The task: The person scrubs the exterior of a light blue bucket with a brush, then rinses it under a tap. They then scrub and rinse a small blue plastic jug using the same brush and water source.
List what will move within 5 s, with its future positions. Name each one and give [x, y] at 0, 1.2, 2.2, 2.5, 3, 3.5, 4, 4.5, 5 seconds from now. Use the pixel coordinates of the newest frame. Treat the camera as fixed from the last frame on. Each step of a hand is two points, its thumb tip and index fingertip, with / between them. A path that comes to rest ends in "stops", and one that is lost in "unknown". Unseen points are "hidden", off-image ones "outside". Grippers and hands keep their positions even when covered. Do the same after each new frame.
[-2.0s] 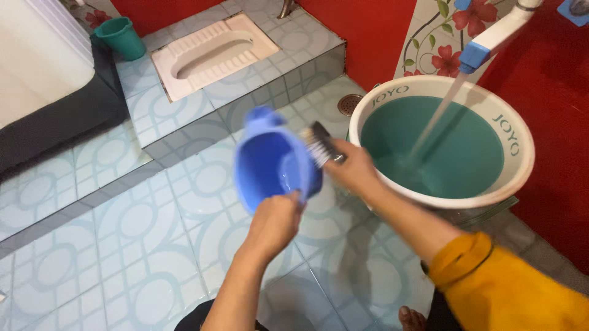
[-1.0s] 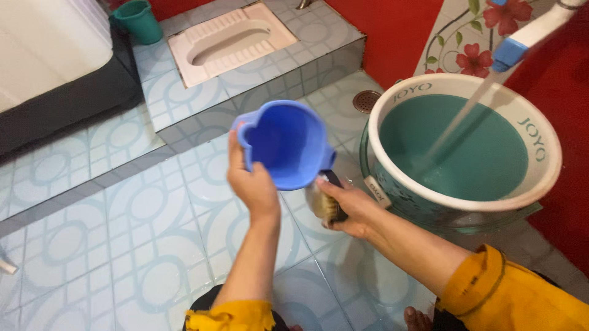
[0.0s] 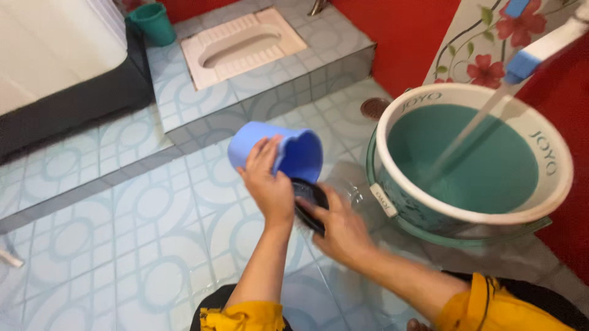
blue plastic jug: [278, 154] [287, 167] [323, 196] [327, 173] [325, 164] [321, 169] [299, 159] [299, 160] [313, 162]
black scrub brush with white bristles: [310, 204] [326, 182] [329, 178] [336, 157] [379, 127] [356, 152] [339, 165] [345, 160] [359, 147]
left hand: [276, 173]/[281, 139] [268, 175]/[265, 144] [302, 176]/[299, 155] [320, 183]/[287, 177] [304, 176]/[310, 173] [299, 177]/[280, 161] [289, 178]/[302, 178] [285, 183]/[296, 183] [295, 185]/[306, 185]
right hand: [326, 233]/[300, 199] [344, 214]/[318, 184] [344, 200]/[336, 178] [343, 183]/[352, 151] [384, 156]/[375, 119] [370, 177]/[346, 151] [339, 193]/[345, 149] [344, 192]/[342, 151] [353, 177]/[360, 138]

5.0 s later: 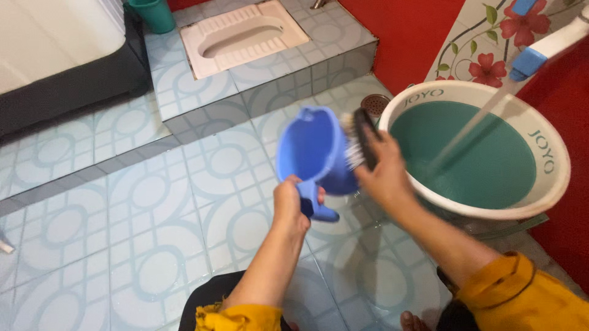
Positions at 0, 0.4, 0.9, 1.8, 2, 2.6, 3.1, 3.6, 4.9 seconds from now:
blue plastic jug: [315, 154] [294, 142] [281, 144] [277, 142] [291, 148] [278, 127] [275, 112] [291, 112] [307, 145]
black scrub brush with white bristles: [362, 140] [348, 139] [319, 175] [309, 186] [316, 174] [351, 154] [361, 129] [407, 108] [365, 128]
left hand: [296, 177]/[306, 178] [278, 165]/[293, 161] [271, 159]/[282, 153] [268, 163]/[286, 153] [279, 166]/[291, 157] [254, 154]/[266, 152] [271, 151]/[274, 149] [273, 152]/[286, 146] [285, 165]/[294, 168]
right hand: [355, 170]/[363, 131] [340, 165]/[350, 122] [331, 207]/[311, 168] [324, 219]/[301, 177] [328, 210]/[306, 167] [339, 187]/[341, 141] [348, 165]/[347, 118] [375, 144]/[386, 105] [351, 161]/[359, 118]

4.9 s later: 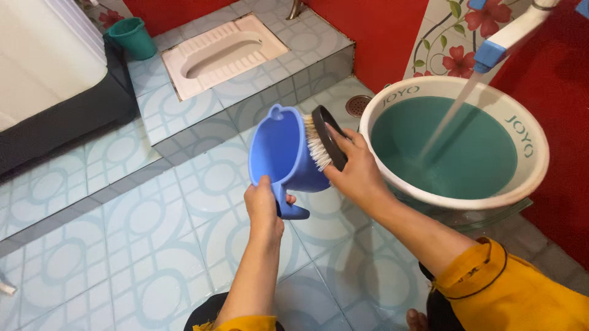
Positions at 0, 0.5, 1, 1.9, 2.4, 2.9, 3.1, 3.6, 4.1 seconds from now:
blue plastic jug: [286, 154] [278, 143] [296, 159] [309, 185] [272, 224] [315, 140] [362, 94] [454, 112] [467, 110]
black scrub brush with white bristles: [324, 139] [339, 134] [306, 187] [303, 200] [331, 231] [368, 274] [368, 274] hidden hidden
left hand: [266, 176]/[276, 178] [254, 167]/[254, 162] [282, 175]/[272, 147] [288, 178]/[281, 168] [266, 200]/[265, 200] [292, 143]/[279, 134] [341, 105]/[329, 96] [456, 88]/[459, 82] [469, 76]/[459, 65]
right hand: [327, 167]/[330, 125] [342, 162]/[349, 124] [322, 209]/[304, 179] [327, 224]/[311, 200] [330, 247]/[342, 239] [360, 204]/[360, 206] [399, 137]/[403, 108] [454, 110]/[454, 114] [500, 107]/[486, 108]

